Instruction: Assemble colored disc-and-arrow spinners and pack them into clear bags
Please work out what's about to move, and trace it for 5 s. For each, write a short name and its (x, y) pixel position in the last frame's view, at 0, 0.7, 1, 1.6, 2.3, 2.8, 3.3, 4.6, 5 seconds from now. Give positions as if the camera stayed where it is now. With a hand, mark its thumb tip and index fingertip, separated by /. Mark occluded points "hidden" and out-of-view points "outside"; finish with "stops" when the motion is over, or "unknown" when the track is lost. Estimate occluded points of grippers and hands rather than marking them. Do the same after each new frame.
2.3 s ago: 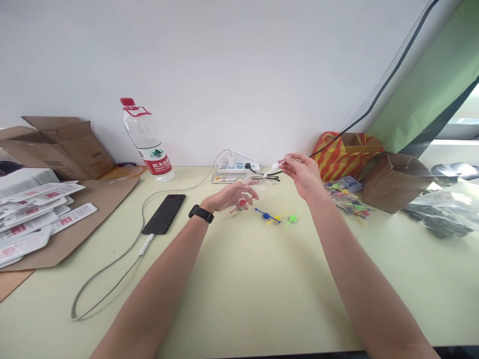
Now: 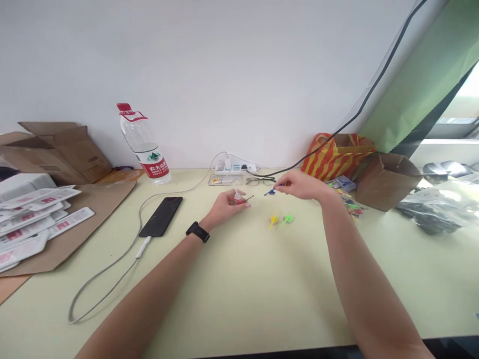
clear plastic bag: (240, 198) (245, 210) (246, 211) (241, 203) (242, 208) (244, 208) (245, 207) stops
blue disc-and-arrow spinner: (272, 191) (252, 182) (253, 184) (238, 201) (240, 207) (241, 208) (242, 206) (245, 207) (246, 208)
yellow arrow stick: (274, 220) (274, 220) (274, 220) (274, 220) (274, 198) (252, 181) (252, 201) (257, 205) (258, 206)
yellow disc: (274, 219) (274, 219) (274, 219) (274, 219) (273, 199) (252, 181) (252, 201) (257, 205) (258, 206)
green arrow stick: (287, 220) (287, 220) (287, 220) (287, 220) (287, 220) (287, 220) (287, 220) (259, 174) (252, 182)
green disc: (288, 218) (288, 218) (288, 218) (288, 218) (288, 218) (288, 218) (288, 218) (260, 172) (252, 183)
black arrow stick: (249, 198) (253, 211) (254, 212) (248, 202) (251, 205) (252, 207) (252, 209) hidden hidden
left hand: (250, 209)/(246, 198) (255, 225)/(253, 208) (255, 227)/(254, 208) (252, 217)/(250, 201) (253, 217)/(250, 209) (254, 219)/(251, 213) (255, 220)/(251, 210) stops
right hand: (274, 191)/(278, 194) (257, 171)/(255, 176) (258, 174)/(257, 178) (281, 201)/(273, 201) (277, 195)/(279, 197) (257, 172)/(259, 179) (256, 178)/(257, 178) (264, 160)/(264, 158) (254, 174)/(250, 173)

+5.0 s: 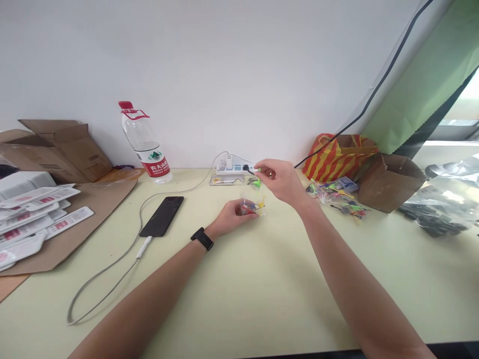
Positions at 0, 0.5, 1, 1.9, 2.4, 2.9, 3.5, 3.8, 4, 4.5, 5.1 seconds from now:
clear plastic bag: (251, 207) (252, 206) (249, 206) (256, 246) (254, 246) (251, 244) (253, 248) (252, 251) (253, 256) (252, 252) (252, 252)
red disc-and-arrow spinner: (249, 212) (250, 212) (249, 211) (252, 257) (249, 257) (246, 252) (247, 257) (246, 262) (247, 266) (247, 263) (249, 262)
blue disc-and-arrow spinner: (249, 207) (250, 207) (249, 205) (254, 254) (255, 251) (251, 247) (253, 253) (251, 256) (252, 260) (252, 256) (253, 256)
yellow arrow stick: (261, 205) (262, 206) (261, 205) (268, 253) (266, 253) (263, 249) (264, 252) (263, 257) (265, 261) (264, 258) (265, 256)
yellow disc: (261, 205) (262, 206) (260, 206) (267, 251) (266, 253) (263, 248) (264, 251) (263, 256) (264, 259) (264, 255) (264, 255)
green arrow stick: (256, 182) (257, 198) (258, 204) (265, 250) (263, 249) (260, 246) (261, 250) (261, 254) (262, 257) (261, 252) (261, 251)
green disc: (256, 182) (257, 198) (258, 204) (266, 247) (264, 247) (260, 242) (262, 247) (262, 250) (263, 253) (261, 249) (261, 248)
black disc: hidden hidden hidden (256, 267) (253, 267) (250, 261) (252, 267) (250, 273) (252, 277) (252, 273) (254, 273)
left hand: (258, 217)/(257, 208) (258, 218)/(257, 209) (257, 218)/(257, 206) (256, 223)/(256, 228) (247, 220)/(248, 218) (240, 213)/(243, 217) (251, 222)/(251, 222) (253, 222)/(253, 227) (255, 224)/(254, 229) (251, 223)/(250, 228) (251, 226)/(249, 228)
right hand: (258, 173)/(254, 172) (259, 182)/(251, 178) (265, 167)/(263, 167) (263, 221)/(261, 214) (264, 222)/(261, 218) (269, 217)/(261, 219) (264, 221)/(261, 218) (262, 223)/(260, 223) (260, 225)/(259, 231) (266, 222)/(268, 229) (261, 225)/(258, 225)

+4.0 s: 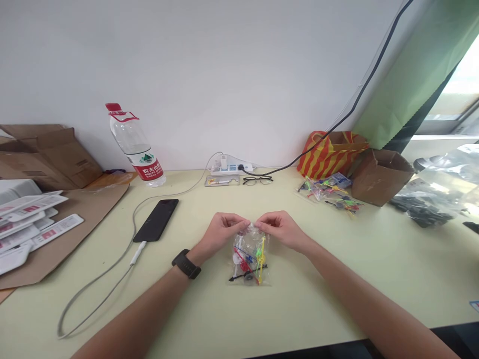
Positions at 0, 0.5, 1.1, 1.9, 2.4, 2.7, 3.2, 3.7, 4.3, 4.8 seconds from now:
clear plastic bag: (250, 255) (249, 251) (250, 251) (251, 245) (250, 243) (252, 244) (249, 241) (250, 245) (250, 254) (251, 246)
red disc-and-arrow spinner: (245, 266) (244, 262) (246, 261) (246, 251) (246, 251) (247, 253) (245, 248) (247, 252) (246, 259) (246, 252)
blue disc-and-arrow spinner: (249, 259) (249, 255) (250, 255) (251, 247) (250, 246) (252, 248) (250, 244) (252, 247) (251, 253) (252, 248)
white disc-and-arrow spinner: (237, 258) (236, 255) (237, 254) (238, 247) (238, 245) (239, 247) (237, 242) (240, 247) (238, 252) (239, 246)
yellow arrow stick: (262, 260) (261, 256) (262, 255) (262, 246) (262, 246) (263, 248) (260, 244) (262, 249) (263, 255) (263, 249)
yellow disc: (261, 258) (261, 254) (262, 254) (262, 245) (262, 245) (262, 247) (260, 242) (262, 248) (263, 255) (263, 248)
green arrow stick: (259, 256) (258, 251) (258, 250) (258, 242) (258, 241) (259, 242) (256, 240) (259, 244) (260, 249) (259, 244)
green disc: (260, 252) (258, 248) (258, 247) (258, 239) (258, 238) (259, 239) (256, 237) (259, 241) (260, 246) (259, 241)
black arrow stick: (248, 273) (248, 270) (250, 269) (249, 259) (249, 259) (251, 260) (248, 255) (250, 258) (249, 267) (249, 261)
black disc: (249, 276) (249, 273) (251, 272) (251, 262) (251, 262) (252, 263) (249, 258) (250, 262) (251, 270) (251, 264)
left hand: (251, 223)/(250, 229) (247, 223)/(246, 227) (247, 225)/(246, 228) (240, 218)/(244, 219) (246, 220)/(246, 214) (247, 223)/(247, 221) (241, 218)/(242, 218) (248, 223)/(248, 217) (249, 227)/(247, 232) (245, 221)/(242, 227)
right hand: (256, 224)/(256, 230) (262, 221)/(265, 227) (257, 224)/(254, 224) (263, 219)/(258, 218) (258, 220)/(257, 219) (258, 220)/(257, 220) (263, 219)/(257, 217) (257, 223)/(255, 223) (255, 231)/(262, 234) (264, 221)/(269, 226)

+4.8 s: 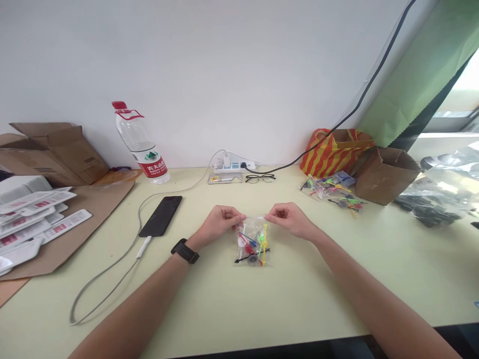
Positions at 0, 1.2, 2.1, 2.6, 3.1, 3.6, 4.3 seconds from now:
clear plastic bag: (253, 242) (288, 196) (299, 188) stops
red disc-and-arrow spinner: (249, 248) (281, 199) hidden hidden hidden hidden hidden
yellow arrow stick: (265, 245) (291, 203) hidden hidden hidden hidden hidden
green disc: (261, 237) (294, 199) hidden hidden hidden hidden hidden
left hand: (247, 217)/(244, 223) (246, 217)/(242, 225) (241, 215)/(242, 208) unknown
right hand: (266, 218)/(271, 223) (301, 186)/(299, 186) (294, 197)/(287, 193) (269, 222)/(263, 207) (269, 221)/(263, 207) unknown

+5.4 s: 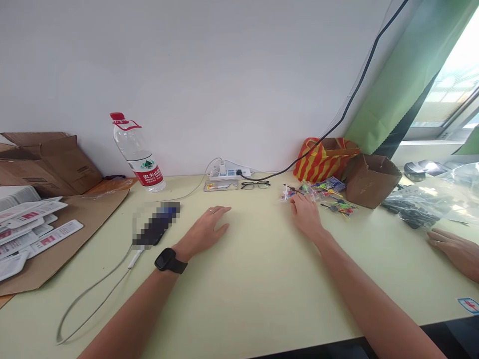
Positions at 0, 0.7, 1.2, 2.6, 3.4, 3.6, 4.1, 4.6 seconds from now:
clear plastic bag: (294, 193) (252, 219) (247, 225) (212, 211) (211, 200) hidden hidden hidden
red disc-and-arrow spinner: hidden (248, 219) (246, 221) hidden hidden hidden (255, 227) (255, 227)
yellow arrow stick: hidden (255, 230) (252, 234) (247, 224) (238, 210) (237, 209) (237, 205) (213, 208)
yellow disc: hidden hidden hidden (242, 220) (238, 210) (238, 209) (227, 210) (212, 210)
green arrow stick: hidden (253, 226) (249, 231) (256, 239) stops
left hand: (228, 225)/(232, 209) (241, 221)/(241, 220) (235, 214)/(232, 223) (210, 206)/(214, 199) (222, 215)/(222, 213) (222, 214)/(216, 202) (227, 215)/(227, 208) (219, 212)/(217, 208)
right hand: (292, 204)/(287, 204) (261, 216)/(262, 213) (273, 217)/(269, 209) (259, 226)/(257, 227) (244, 220)/(239, 208) (236, 212)/(234, 208) (242, 213)/(238, 205) (213, 206)/(215, 207)

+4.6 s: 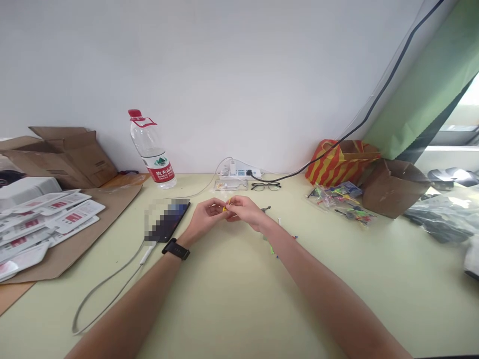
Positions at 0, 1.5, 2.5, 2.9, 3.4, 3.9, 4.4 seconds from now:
yellow arrow stick: (225, 208) (243, 210) stops
green arrow stick: (269, 246) (269, 246) (269, 246) (269, 246) (256, 218) (232, 207) (234, 211)
green disc: (266, 238) (266, 238) (266, 238) (266, 238) (254, 212) (230, 206) (225, 211)
black arrow stick: (266, 208) (235, 204) (242, 204) (250, 207) stops
black disc: hidden (229, 206) (234, 216) (230, 212) hidden hidden hidden
left hand: (231, 213)/(229, 208) (237, 217)/(236, 204) (237, 219)/(237, 216) (230, 215)/(229, 216) (229, 210)/(229, 204) (233, 211)/(228, 208) (225, 224)/(226, 222)
right hand: (225, 206)/(227, 207) (237, 211)/(242, 206) (242, 213)/(240, 208) (263, 233)/(269, 224) (254, 217)/(252, 207) (232, 204)/(235, 197) (224, 221)/(227, 217)

